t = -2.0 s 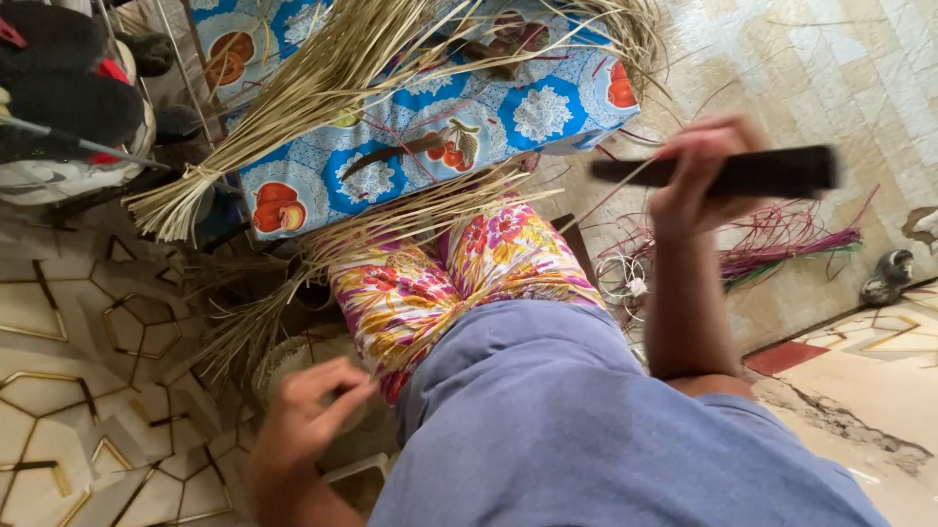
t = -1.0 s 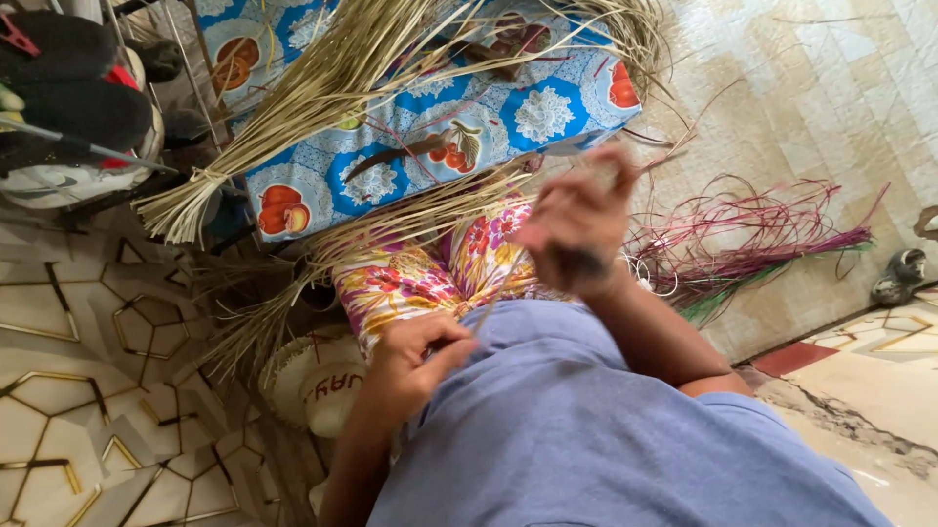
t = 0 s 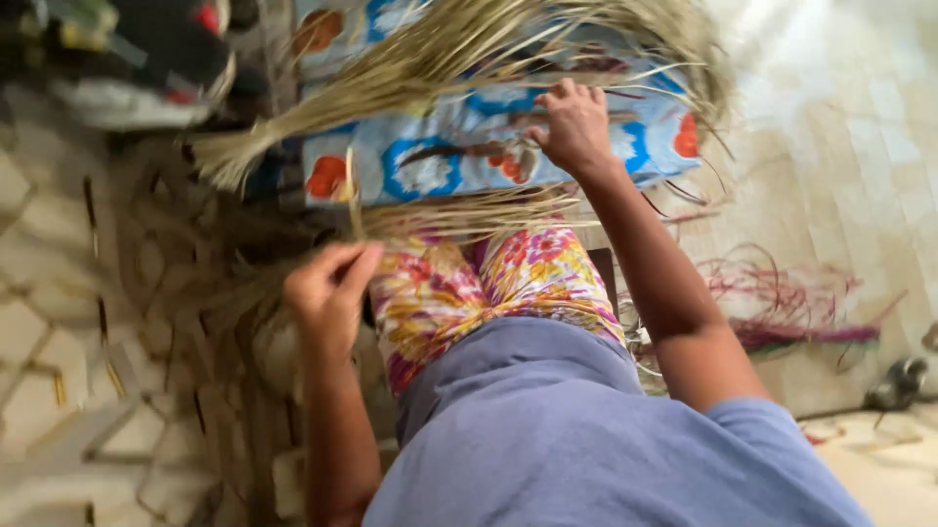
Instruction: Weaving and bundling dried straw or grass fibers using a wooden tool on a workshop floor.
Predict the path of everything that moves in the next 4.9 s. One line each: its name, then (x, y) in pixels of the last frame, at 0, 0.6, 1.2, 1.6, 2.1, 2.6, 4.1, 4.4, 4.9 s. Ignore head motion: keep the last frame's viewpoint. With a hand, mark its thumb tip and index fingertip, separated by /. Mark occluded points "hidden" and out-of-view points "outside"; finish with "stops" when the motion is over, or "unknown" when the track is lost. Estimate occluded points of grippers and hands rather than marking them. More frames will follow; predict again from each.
single pale straw strip: (353, 198) (376, 199) (440, 205) (315, 278) (407, 238) (428, 244) (454, 202) (422, 193) (436, 238)
left hand: (375, 251)/(375, 251) (402, 230)/(409, 232) (431, 288)/(435, 302) (100, 254)/(113, 257) (453, 259)/(455, 262) (321, 211)/(327, 221) (496, 223)/(496, 233) (458, 204)/(457, 214) (362, 181)/(365, 189)
right hand: (524, 133)/(536, 100) (440, 256)/(437, 278) (464, 301)/(460, 322) (473, 304)/(467, 312) (460, 280)/(465, 284) (614, 293)/(624, 298) (496, 246)/(499, 275) (498, 277)/(508, 306) (538, 302)/(544, 323)

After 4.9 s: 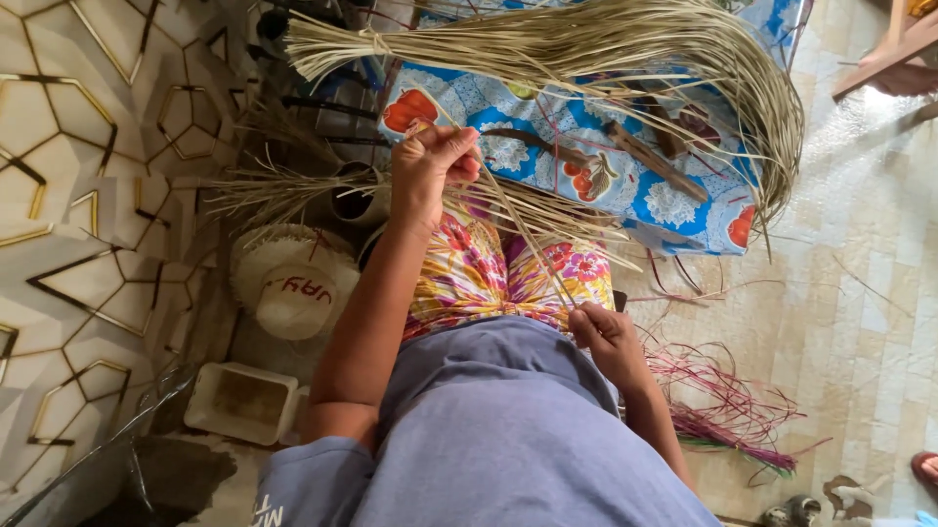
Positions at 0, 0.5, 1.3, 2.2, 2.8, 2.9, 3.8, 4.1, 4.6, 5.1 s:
single pale straw strip: (513, 215) (499, 213) (500, 207) (456, 197) (480, 195) (473, 195) (430, 196) (435, 213) (505, 218) (512, 208)
left hand: (476, 130)/(472, 139) (445, 123)/(445, 129) (443, 116)/(441, 128) (259, 86)/(256, 97) (516, 209)/(542, 219) (540, 240)/(545, 216) (403, 178)/(403, 182) (420, 194)/(417, 200) (402, 174)/(400, 182) (329, 171)/(318, 166)
right hand: (574, 314)/(570, 336) (595, 324)/(589, 342) (599, 329)/(587, 323) (640, 295)/(632, 306) (549, 247)/(545, 258) (552, 250)/(550, 263) (583, 269)/(577, 270) (579, 291)/(575, 288) (652, 282)/(656, 277) (671, 272)/(679, 260)

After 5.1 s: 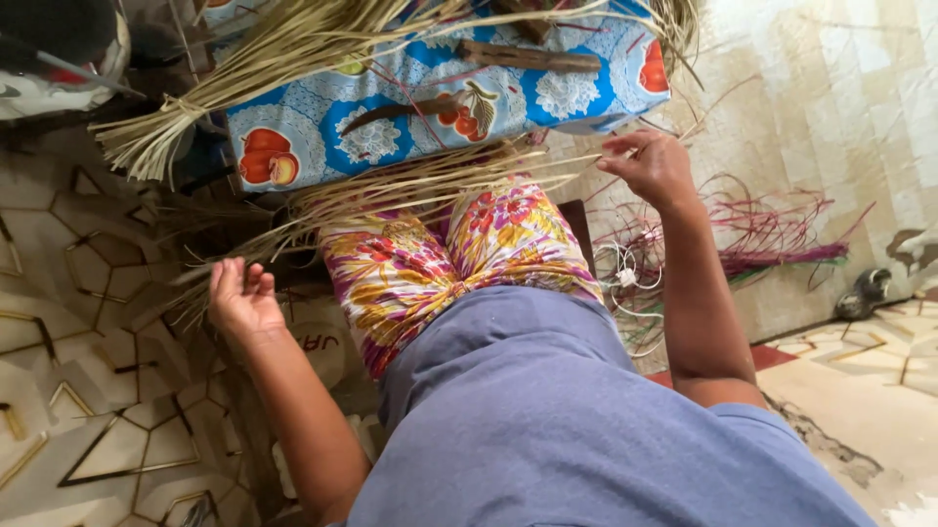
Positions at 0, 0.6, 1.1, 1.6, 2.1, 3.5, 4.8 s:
flat dark wooden scraper stick: (529, 59) (529, 59) (529, 59) (529, 59) (529, 59) (529, 59) (617, 52)
single pale straw strip: hidden hidden (406, 33) (436, 20) (554, 20) (371, 230) (384, 151)
left hand: (229, 262)/(220, 262) (285, 252)/(279, 239) (307, 269)/(306, 260) (320, 272)/(322, 262) (329, 268)/(330, 257) (274, 166)/(286, 168) (387, 225)/(394, 232)
right hand: (604, 167)/(606, 150) (478, 33)/(468, 9) (433, 19)/(424, 15) (462, 13)/outside outside (496, 319)/(490, 317) (589, 53)/(597, 66)

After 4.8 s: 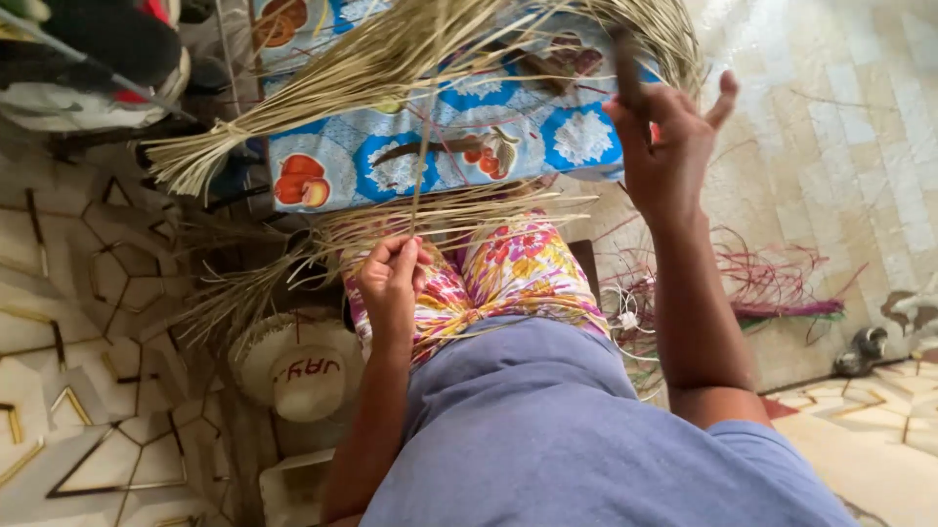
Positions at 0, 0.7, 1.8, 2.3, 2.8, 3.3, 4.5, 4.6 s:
flat dark wooden scraper stick: (633, 102) (844, 306) (514, 254) (586, 177) (744, 106) (559, 372) (491, 279) (488, 271)
single pale straw strip: (419, 176) (496, 234) (611, 165) (535, 274) (495, 315) (507, 259) (525, 215) (528, 218)
left hand: (415, 243)/(421, 249) (487, 255)/(487, 260) (499, 275)/(504, 279) (488, 332)/(486, 342) (444, 367)/(446, 375) (469, 330)/(475, 339) (466, 302)/(466, 294) (471, 307)/(476, 307)
right hand: (609, 101)/(616, 113) outside/(834, 321) (493, 238)/(515, 253) (565, 159)/(570, 173) (734, 68)/(721, 108) (506, 377)/(478, 323) (477, 268)/(495, 289) (458, 259)/(489, 275)

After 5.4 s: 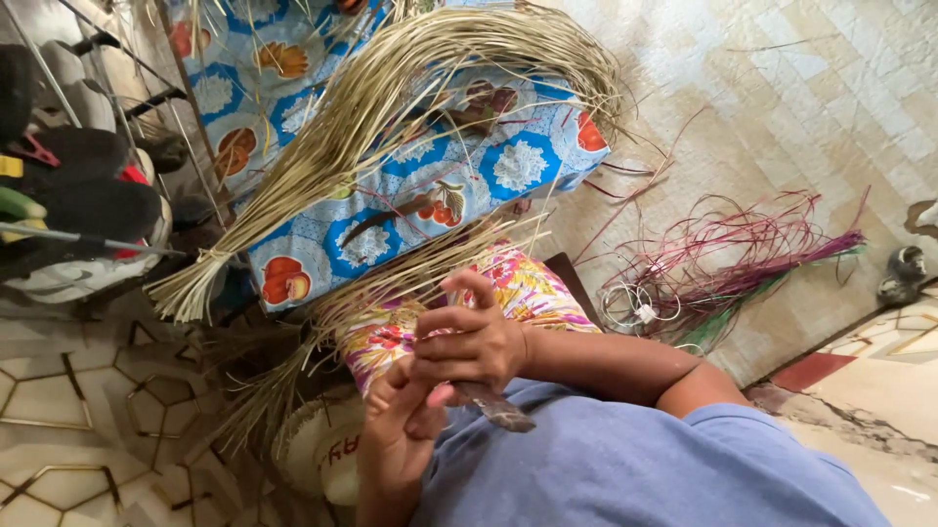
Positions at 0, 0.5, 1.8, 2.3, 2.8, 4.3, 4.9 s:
flat dark wooden scraper stick: (481, 395) (659, 125) (508, 334) (661, 278) (528, 331) (520, 340) (580, 237)
single pale straw strip: (463, 293) (476, 334) (446, 373) (440, 266) (488, 243) (460, 275) (488, 320)
left hand: (425, 379)/(418, 385) (436, 415)/(434, 432) (430, 367)/(432, 352) (412, 354)/(411, 340) (449, 344)/(449, 339) (407, 379)/(420, 386) (457, 399)/(470, 415)
right hand: (438, 393)/(413, 371) (637, 95)/(642, 96) (509, 315)/(475, 331) (635, 289)/(596, 287) (476, 349)/(467, 354) (485, 345)/(446, 298) (540, 227)/(522, 244)

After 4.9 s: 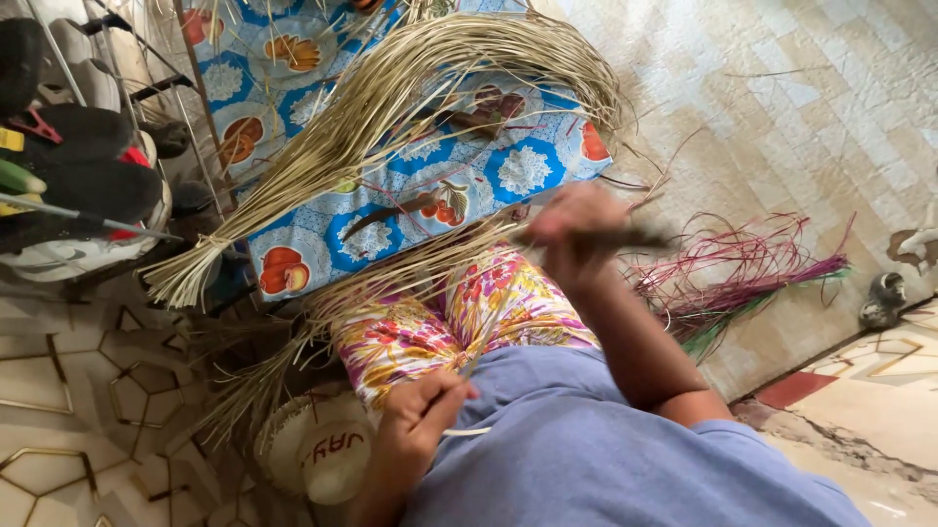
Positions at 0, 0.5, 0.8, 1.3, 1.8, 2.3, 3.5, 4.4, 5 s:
flat dark wooden scraper stick: (594, 237) (529, 267) (462, 317) (506, 213) (536, 189) (450, 267) (506, 393) (581, 228) (466, 248)
single pale straw strip: (498, 315) (459, 277) (483, 250) (498, 313) (392, 299) (512, 221) (467, 287) (410, 329) (464, 360)
left hand: (463, 392)/(474, 408) (436, 349)/(439, 353) (455, 340)/(454, 349) (481, 360)/(486, 380) (304, 348)/(294, 333) (455, 309)/(451, 318) (433, 378)/(450, 382) (389, 387)/(390, 380) (461, 380)/(457, 403)
right hand: (556, 225)/(535, 242) (492, 268)/(477, 265) (432, 323)/(471, 330) (481, 207)/(506, 201) (509, 176)/(527, 214) (430, 274)/(460, 295) (461, 405)/(428, 363) (534, 219)/(518, 219) (444, 262)/(478, 270)

